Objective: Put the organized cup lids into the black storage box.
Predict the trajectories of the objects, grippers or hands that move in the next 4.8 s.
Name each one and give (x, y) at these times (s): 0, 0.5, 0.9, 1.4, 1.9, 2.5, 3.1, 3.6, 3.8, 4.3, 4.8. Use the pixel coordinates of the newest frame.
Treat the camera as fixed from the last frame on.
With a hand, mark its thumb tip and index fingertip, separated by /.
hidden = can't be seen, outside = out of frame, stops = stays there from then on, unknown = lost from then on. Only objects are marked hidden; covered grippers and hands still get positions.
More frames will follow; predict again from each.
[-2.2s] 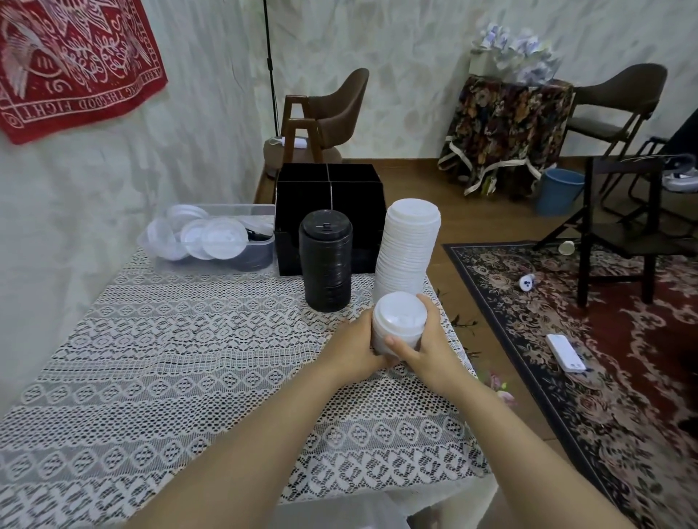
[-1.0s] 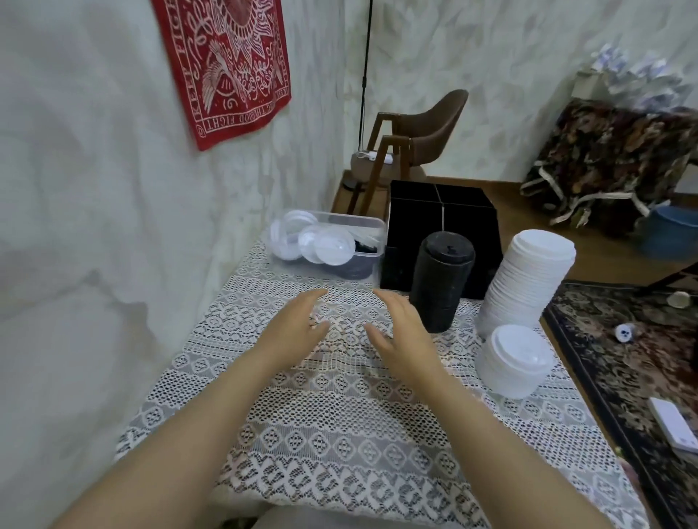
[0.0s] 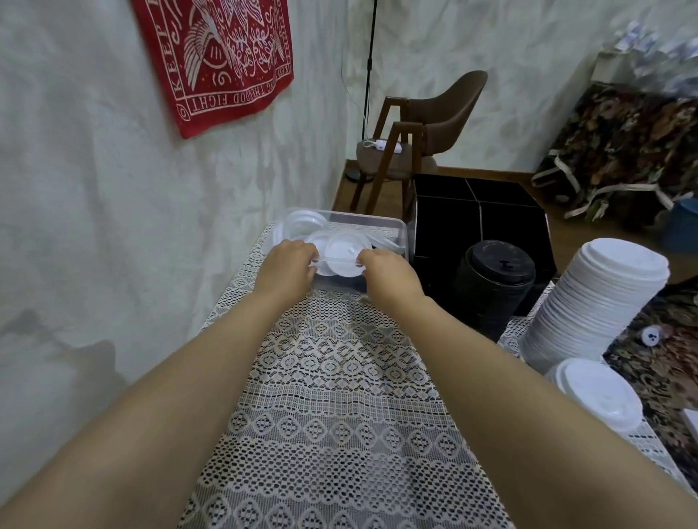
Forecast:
clear plastic container: (339, 249) (326, 268) (313, 317) (246, 398) (236, 420) (232, 455) stops
bunch of white cup lids: (342, 253) (342, 253) (342, 253) (342, 253) (342, 253) (277, 374) (272, 382) (272, 377) (271, 376) (296, 331) (460, 350)
black cup lid: hidden hidden hidden hidden hidden hidden hidden hidden hidden (313, 395) (488, 418)
left hand: (311, 265)/(312, 256) (299, 285)/(299, 276) (281, 333)/(284, 324) (215, 439)/(215, 440) (215, 456)/(216, 453) (231, 386)/(199, 311) (237, 376)/(219, 345) (238, 396)/(235, 377) (235, 384)/(227, 381) (271, 321)/(253, 338) (410, 339)/(429, 332)
right hand: (377, 274)/(362, 258) (367, 292)/(354, 273) (360, 334)/(349, 316) (324, 417)/(312, 402) (316, 430)/(305, 415) (270, 414)/(280, 318) (280, 426)/(289, 378) (287, 399)/(290, 362) (289, 387)/(291, 358) (320, 339)/(319, 315) (460, 350)/(463, 334)

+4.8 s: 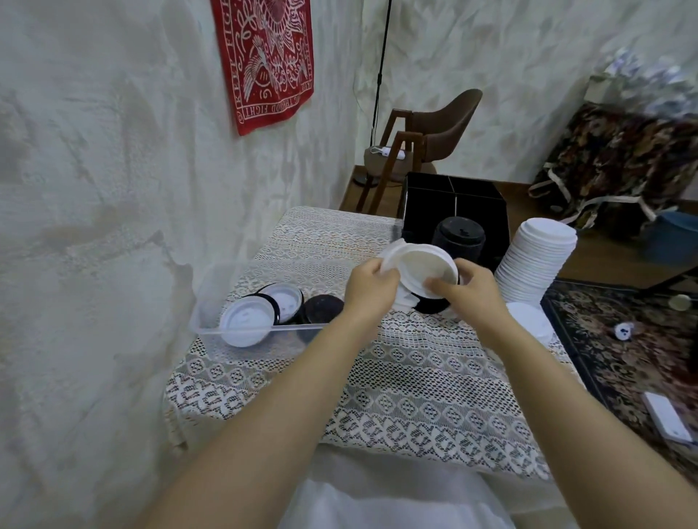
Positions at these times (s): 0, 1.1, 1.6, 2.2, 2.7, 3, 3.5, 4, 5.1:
bunch of white cup lids: (420, 270) (388, 331) stops
white cup lid: (246, 321) (246, 321) (246, 321) (256, 311) (262, 304) (284, 298) hidden hidden (393, 379)
black cup lid: (322, 312) (322, 312) (314, 318) (313, 322) (338, 296) (356, 295) (404, 294) (480, 367) (479, 375)
black cup lid: (432, 303) (431, 328) stops
black lid with white lid nested inside: (280, 302) (280, 302) (285, 301) (291, 306) (300, 272) (315, 257) (360, 259) (436, 344) (433, 359)
left hand: (392, 271)/(405, 267) (398, 292)/(397, 246) (278, 319)/(278, 273) (293, 313)/(289, 293) (303, 294)/(298, 262) (329, 274)/(320, 245) (375, 283)/(364, 249) (451, 377)/(437, 330) (372, 301)/(361, 255)
right hand: (425, 281)/(428, 272) (400, 289)/(410, 250) (292, 323)/(293, 272) (291, 326)/(298, 301) (309, 304)/(307, 268) (325, 296)/(321, 254) (372, 302)/(364, 253) (446, 384)/(440, 329) (372, 301)/(370, 264)

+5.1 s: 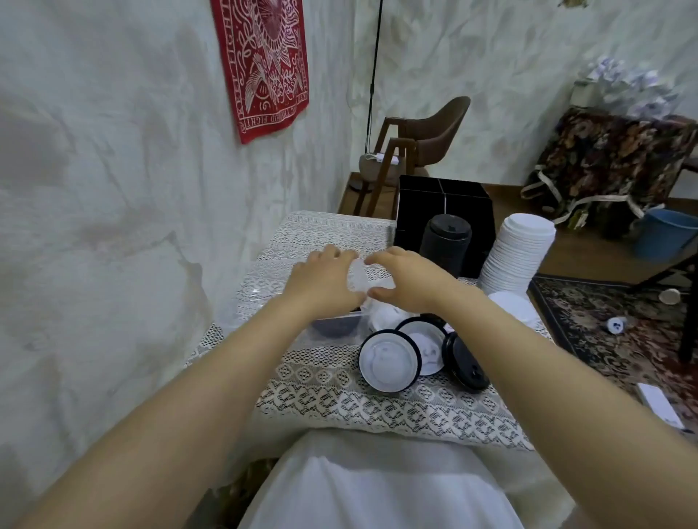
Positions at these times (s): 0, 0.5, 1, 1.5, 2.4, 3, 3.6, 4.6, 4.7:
clear plastic container: (297, 308) (297, 308) (290, 303) (300, 299) (301, 286) (327, 227) (341, 223) stops
black cup lid: (336, 323) (331, 313) (329, 289) (410, 301) (417, 317) stops
left hand: (367, 291)/(356, 250) (309, 316)/(284, 332) (294, 327)/(278, 336) (294, 316)/(299, 310) (262, 298)/(271, 293) (294, 235)/(300, 231) (312, 229)/(322, 225) (360, 287)/(361, 264) (367, 303)/(369, 281)
right hand: (367, 291)/(364, 258) (314, 321)/(310, 285) (308, 306)/(315, 269) (384, 313)/(389, 272) (338, 296)/(314, 287) (354, 235)/(341, 230) (370, 231)/(362, 227) (382, 283)/(376, 255) (388, 301)/(381, 272)

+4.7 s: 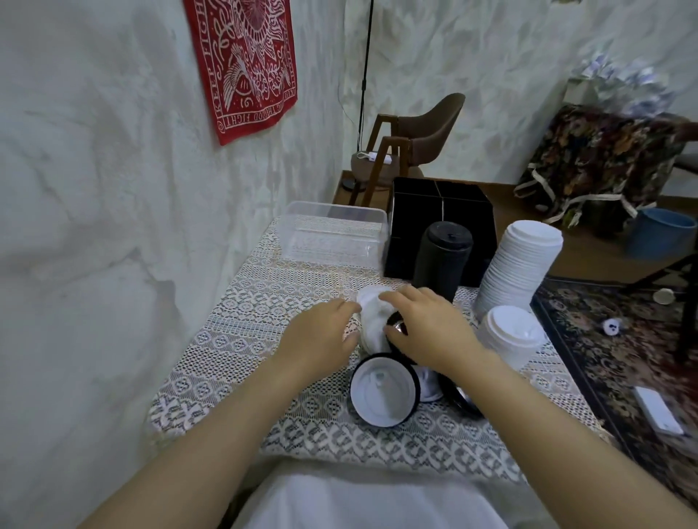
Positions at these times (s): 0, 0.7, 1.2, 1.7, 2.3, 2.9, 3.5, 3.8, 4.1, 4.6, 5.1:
white cup lid: (384, 389) (380, 379) (374, 375) (374, 374) (372, 372) (298, 340) (296, 348) stops
black cup lid: (384, 389) (380, 378) (376, 375) (379, 373) (378, 381) (363, 377) (353, 371) (346, 395) (350, 409) stops
black cup lid: (401, 333) (401, 333) (401, 333) (401, 333) (401, 333) (401, 333) (401, 333) (401, 333) (401, 333) (419, 336) (383, 339)
left hand: (362, 323)/(363, 298) (372, 425)/(367, 433) (375, 402)/(371, 397) (387, 405)/(379, 400) (373, 388)/(363, 400) (311, 382)/(317, 353) (345, 388)/(346, 369) (334, 429)/(331, 357) (349, 436)/(358, 377) (359, 420)/(345, 357) (359, 400)/(330, 332)
right hand: (385, 321)/(377, 288) (409, 417)/(401, 382) (408, 404)/(401, 370) (410, 401)/(406, 390) (403, 400)/(405, 402) (395, 399)/(393, 408) (346, 412)/(356, 334) (344, 433)/(343, 352) (348, 447)/(336, 379) (412, 370)/(418, 366) (395, 350)/(391, 341)

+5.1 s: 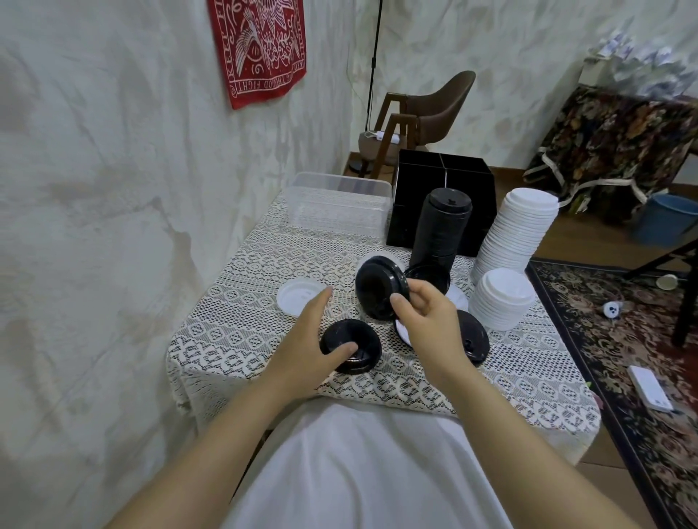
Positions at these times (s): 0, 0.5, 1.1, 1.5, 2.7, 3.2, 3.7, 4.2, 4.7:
black cup lid: (351, 346) (352, 361) (352, 357) (352, 357) (349, 357) (350, 354) (350, 354) hidden hidden
black cup lid: (382, 288) (354, 319) (352, 339) (352, 340) (349, 341) (351, 342) (351, 342) (336, 344) hidden
black cup lid: (471, 337) (471, 337) (471, 337) (471, 337) (471, 337) (449, 337) (452, 332) (372, 328) (348, 341)
left hand: (358, 341)/(333, 282) (357, 350)/(341, 289) (354, 366)/(351, 317) (351, 366)/(341, 308) (344, 360)/(339, 314) (345, 359)/(342, 314) (346, 359)/(341, 314) (347, 365)/(333, 303) (335, 361)/(335, 308)
right hand: (392, 297)/(388, 288) (376, 322)/(382, 295) (361, 366)/(359, 321) (358, 365)/(355, 326) (352, 368)/(353, 339) (427, 347)/(439, 301) (434, 360)/(453, 308) (359, 359)/(369, 301) (339, 375)/(344, 314)

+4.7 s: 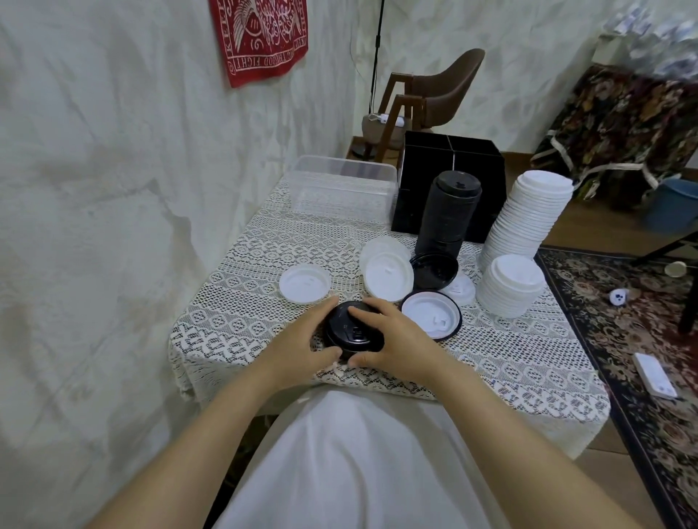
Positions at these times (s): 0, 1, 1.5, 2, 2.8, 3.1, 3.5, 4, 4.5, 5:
black cup lid: (434, 269) (433, 272) (434, 248) (368, 301) (357, 327) stops
black lid with white lid nested inside: (431, 315) (431, 315) (431, 315) (431, 315) (431, 315) (431, 315) (432, 312) (438, 310) (451, 298) (433, 325)
left hand: (340, 348)/(339, 294) (366, 346)/(354, 293) (367, 347)/(354, 292) (368, 340)/(355, 265) (365, 355)/(350, 293) stops
right hand: (344, 362)/(349, 301) (447, 289)/(440, 286) (458, 254)/(448, 255) (394, 288)/(377, 286) (371, 346)/(359, 303) (370, 345)/(358, 305) (421, 310)/(429, 276) (421, 331)/(453, 295) (467, 353)/(446, 301) (425, 339)/(426, 296)

